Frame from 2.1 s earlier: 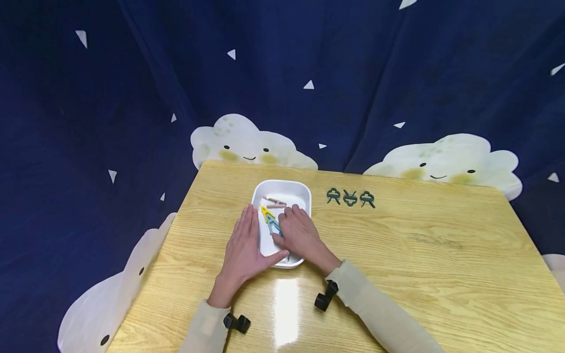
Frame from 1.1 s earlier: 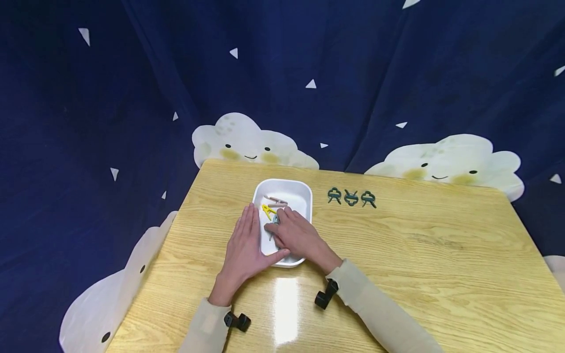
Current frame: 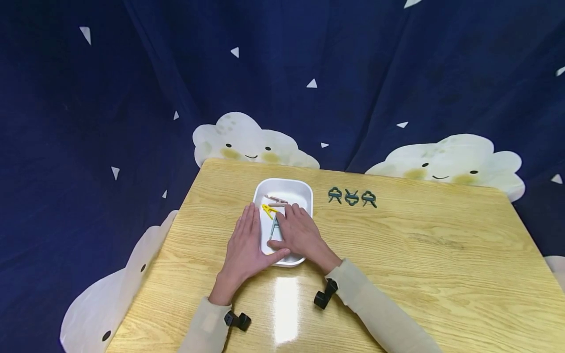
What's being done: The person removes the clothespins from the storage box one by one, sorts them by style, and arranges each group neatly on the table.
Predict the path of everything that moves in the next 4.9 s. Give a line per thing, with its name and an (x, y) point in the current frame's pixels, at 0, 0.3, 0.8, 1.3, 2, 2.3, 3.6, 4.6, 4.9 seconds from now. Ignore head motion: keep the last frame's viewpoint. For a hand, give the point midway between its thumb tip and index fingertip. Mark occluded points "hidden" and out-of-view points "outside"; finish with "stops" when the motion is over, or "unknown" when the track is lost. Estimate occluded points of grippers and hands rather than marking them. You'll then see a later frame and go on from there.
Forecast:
large pale blue clothespin: (275, 226) (275, 227) (275, 227) (278, 224) (296, 214) (306, 208) (333, 213) stops
right hand: (277, 231) (277, 233) (276, 233) (277, 227) (295, 217) (306, 212) (332, 215) stops

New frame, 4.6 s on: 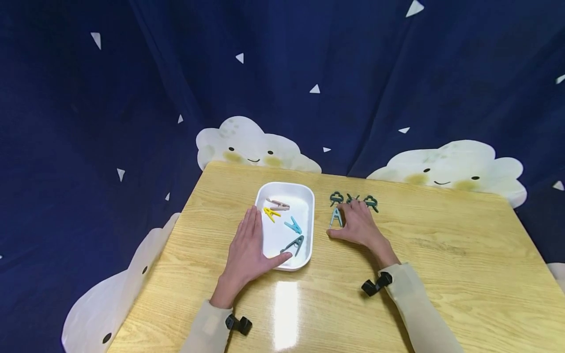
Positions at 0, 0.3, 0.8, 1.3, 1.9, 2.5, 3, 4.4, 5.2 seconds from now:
large pink clothespin: (279, 205) (279, 205) (279, 205) (279, 205) (279, 205) (275, 204) (277, 216) (282, 212) (282, 213)
small yellow clothespin: (271, 214) (271, 214) (271, 214) (271, 214) (271, 214) (271, 214) (271, 226) stops
right hand: (336, 220) (336, 219) (330, 213) (311, 205) (291, 207) (283, 206) (284, 211) (281, 217) (283, 220)

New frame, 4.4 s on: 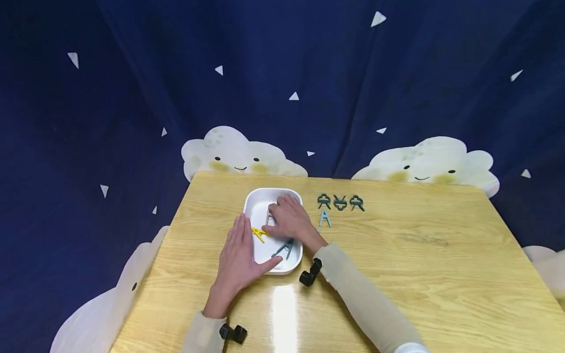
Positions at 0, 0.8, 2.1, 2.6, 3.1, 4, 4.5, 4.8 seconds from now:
large pink clothespin: (270, 217) (271, 218) (268, 219) (269, 219) (270, 222) (274, 218) (286, 214) (295, 212)
right hand: (270, 222) (273, 224) (273, 225) (271, 225) (272, 229) (273, 221) (286, 218) (293, 216)

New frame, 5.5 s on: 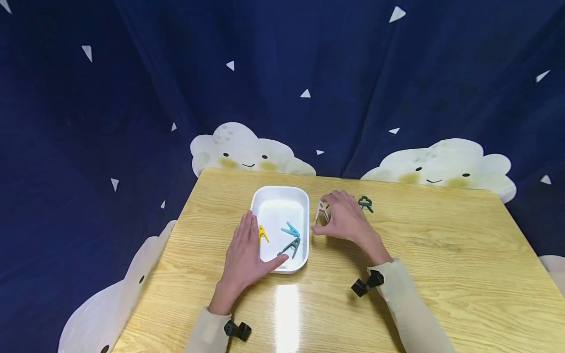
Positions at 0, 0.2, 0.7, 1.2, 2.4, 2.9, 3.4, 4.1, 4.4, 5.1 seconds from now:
large pink clothespin: (321, 212) (326, 214) (338, 217) (348, 220) stops
large dark teal clothespin: (291, 247) (291, 247) (291, 247) (291, 247) (291, 247) (291, 247) (291, 247) (285, 247) (274, 245) (274, 245)
right hand: (319, 215) (323, 216) (337, 219) (347, 222) (345, 221) (327, 222) (303, 229) (291, 247) (277, 245) (279, 242)

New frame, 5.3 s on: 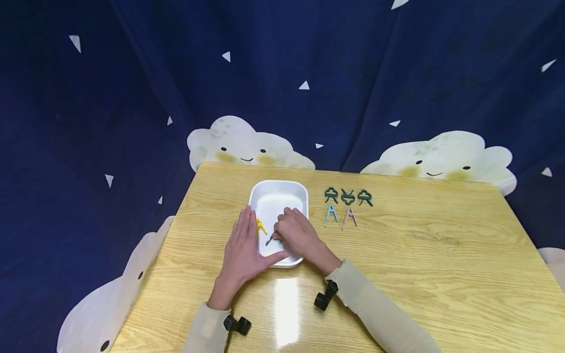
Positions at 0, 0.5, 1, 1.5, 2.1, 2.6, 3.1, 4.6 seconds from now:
large dark teal clothespin: (273, 237) (275, 232) (275, 230) (274, 231) (275, 230) (274, 227) (284, 219) (351, 210)
right hand: (278, 237) (277, 229) (276, 235) (275, 237) (276, 238) (274, 235) (283, 224) (350, 211)

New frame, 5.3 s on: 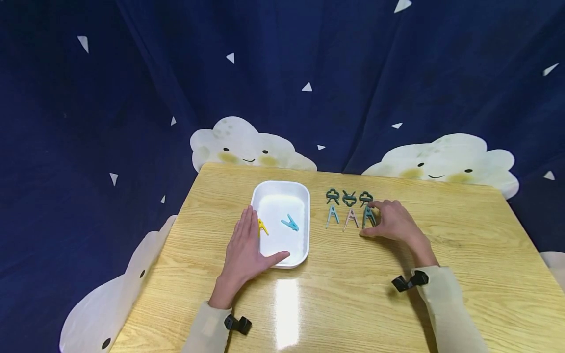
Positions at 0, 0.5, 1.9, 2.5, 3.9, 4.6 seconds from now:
small bright blue clothespin: (290, 223) (290, 223) (290, 223) (290, 223) (279, 229) (280, 222)
right hand: (367, 219) (367, 221) (304, 225) (275, 252) (283, 227) (284, 229)

